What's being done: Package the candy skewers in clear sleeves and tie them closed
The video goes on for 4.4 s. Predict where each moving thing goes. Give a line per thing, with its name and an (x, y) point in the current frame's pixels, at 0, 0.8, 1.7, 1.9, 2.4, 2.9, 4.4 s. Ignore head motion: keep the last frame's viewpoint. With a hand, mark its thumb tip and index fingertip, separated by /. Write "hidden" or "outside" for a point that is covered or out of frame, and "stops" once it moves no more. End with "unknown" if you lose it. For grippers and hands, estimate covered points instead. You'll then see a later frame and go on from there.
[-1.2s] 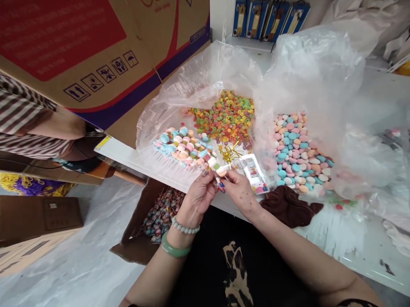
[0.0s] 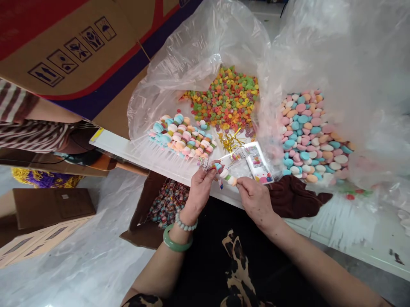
clear printed sleeve: (210, 167) (203, 164) (204, 164) (210, 168) (219, 171) (214, 171) (215, 171)
left hand: (217, 169)/(221, 164) (195, 160)/(195, 162) (216, 165)/(214, 164) (212, 161)/(218, 158) (218, 168)/(222, 170) (220, 170)/(223, 174) (218, 168)/(219, 171)
right hand: (240, 184)/(236, 188) (246, 195)/(245, 193) (245, 190)/(245, 194) (238, 191)/(239, 195) (236, 198)/(236, 198) (241, 188)/(239, 192) (232, 187)/(232, 190)

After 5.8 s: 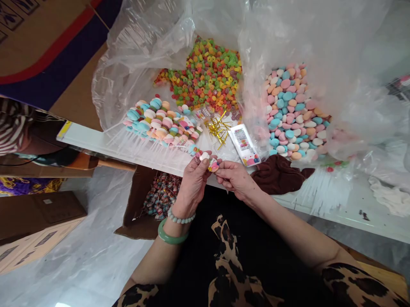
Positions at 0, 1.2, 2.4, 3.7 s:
pastel candy skewer: (207, 160) (205, 156) (189, 167) (183, 152)
clear printed sleeve: (204, 158) (202, 153) (186, 165) (183, 152)
left hand: (212, 159)/(210, 154) (207, 155)/(207, 157) (199, 162)/(205, 162) (185, 166)/(186, 172)
right hand: (215, 171)/(218, 173) (220, 169)/(217, 174) (202, 174)/(201, 175) (221, 142)/(219, 146)

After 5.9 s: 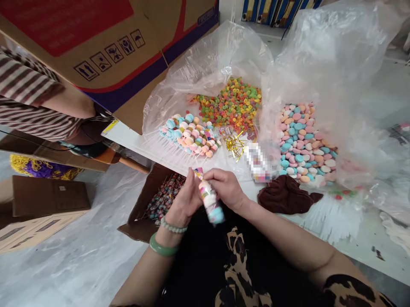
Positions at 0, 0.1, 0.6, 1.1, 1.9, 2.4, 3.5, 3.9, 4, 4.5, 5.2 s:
pastel candy skewer: (211, 202) (202, 203) hidden hidden hidden hidden hidden hidden hidden hidden hidden
clear printed sleeve: (210, 200) (202, 201) hidden hidden hidden hidden hidden hidden hidden hidden hidden
clear printed sleeve: hidden hidden hidden hidden (214, 165) (213, 173) (186, 168) (198, 177) (203, 178) (199, 175) (212, 169)
pastel candy skewer: hidden hidden hidden hidden hidden hidden (212, 143) (227, 150) (231, 158) (236, 156) (247, 166)
left hand: (198, 170)/(208, 179) (202, 175)/(213, 192) (194, 206)/(194, 207) (200, 187)/(202, 191) (214, 162)/(218, 166) (207, 163)/(207, 167) (185, 167)/(184, 167) (196, 173)/(196, 174) (204, 176)/(204, 179) (200, 171)/(198, 170) (221, 150)/(221, 170)
right hand: (204, 179)/(203, 188) (206, 186)/(209, 192) (204, 195)/(206, 200) (219, 133)/(217, 134) (225, 174)/(228, 179) (217, 177)/(223, 180) (198, 154)/(202, 155) (217, 164)/(220, 164) (229, 170)/(232, 171) (222, 165)/(218, 163) (253, 184)/(252, 186)

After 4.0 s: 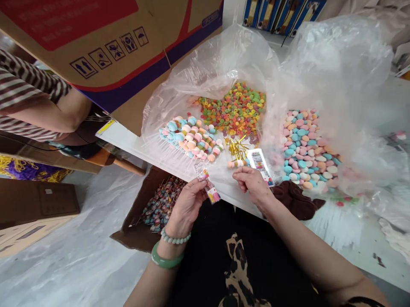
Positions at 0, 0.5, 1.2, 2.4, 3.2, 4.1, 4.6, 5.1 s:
clear printed sleeve: (208, 185) (203, 182) (217, 176) (231, 161) (220, 182) (229, 189) (225, 187) (242, 192)
pastel candy skewer: (236, 164) (239, 161) (251, 172) (253, 168) (236, 178) (235, 180) (236, 176) (235, 169)
left hand: (209, 182)/(208, 185) (204, 177)/(202, 176) (227, 156)/(225, 177) (239, 148)/(233, 150) (228, 166)/(227, 163) (229, 173)/(231, 168) (229, 169)/(227, 164) unknown
right hand: (234, 176)/(236, 177) (225, 171)/(220, 168) (258, 190)/(256, 192) (266, 184)/(261, 187) (251, 191)/(246, 193) (246, 191)/(242, 194) (246, 189)/(244, 193) (247, 183)/(244, 185)

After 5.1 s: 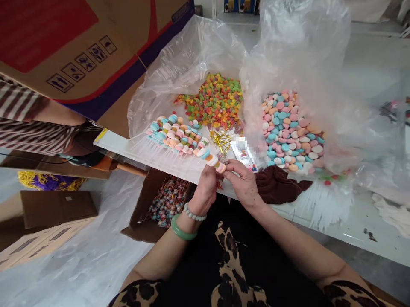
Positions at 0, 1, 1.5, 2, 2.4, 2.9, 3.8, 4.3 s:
clear printed sleeve: (218, 180) (210, 164) (204, 160) (194, 158) (191, 154) (190, 157) stops
pastel candy skewer: (210, 159) (212, 151) (224, 147) (219, 160) (217, 164) (213, 162) (211, 167) (212, 170)
right hand: (222, 171)/(221, 173) (219, 163)/(222, 167) (233, 162)/(233, 165) (232, 169)/(229, 173) (234, 170)/(230, 174) (229, 171)/(227, 175) (231, 173)/(228, 175) (223, 180)/(226, 183)

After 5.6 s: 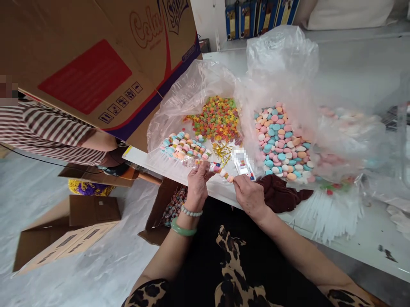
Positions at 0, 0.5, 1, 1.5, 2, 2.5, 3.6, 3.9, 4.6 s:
clear printed sleeve: (206, 165) (207, 168) (211, 170) (212, 171) (209, 173) (208, 174) (209, 175) (207, 175) (203, 177)
pastel candy skewer: (221, 172) (220, 174) (221, 175) (220, 179) (217, 179) (215, 178) (213, 179) stops
left hand: (205, 161)/(207, 165) (200, 161)/(204, 163) (211, 166)/(213, 166) (211, 170)/(217, 170) (210, 171)/(215, 171) (209, 172)/(213, 174) (209, 170)/(212, 171) (211, 172)/(216, 174) (196, 168)/(201, 170)
right hand: (237, 181)/(234, 184) (236, 181)/(232, 184) (233, 184)/(231, 187) (230, 191)/(231, 189) (226, 187)/(228, 190) (223, 185)/(225, 187) (223, 188)/(220, 189) (221, 184)/(224, 188) (222, 186)/(224, 188)

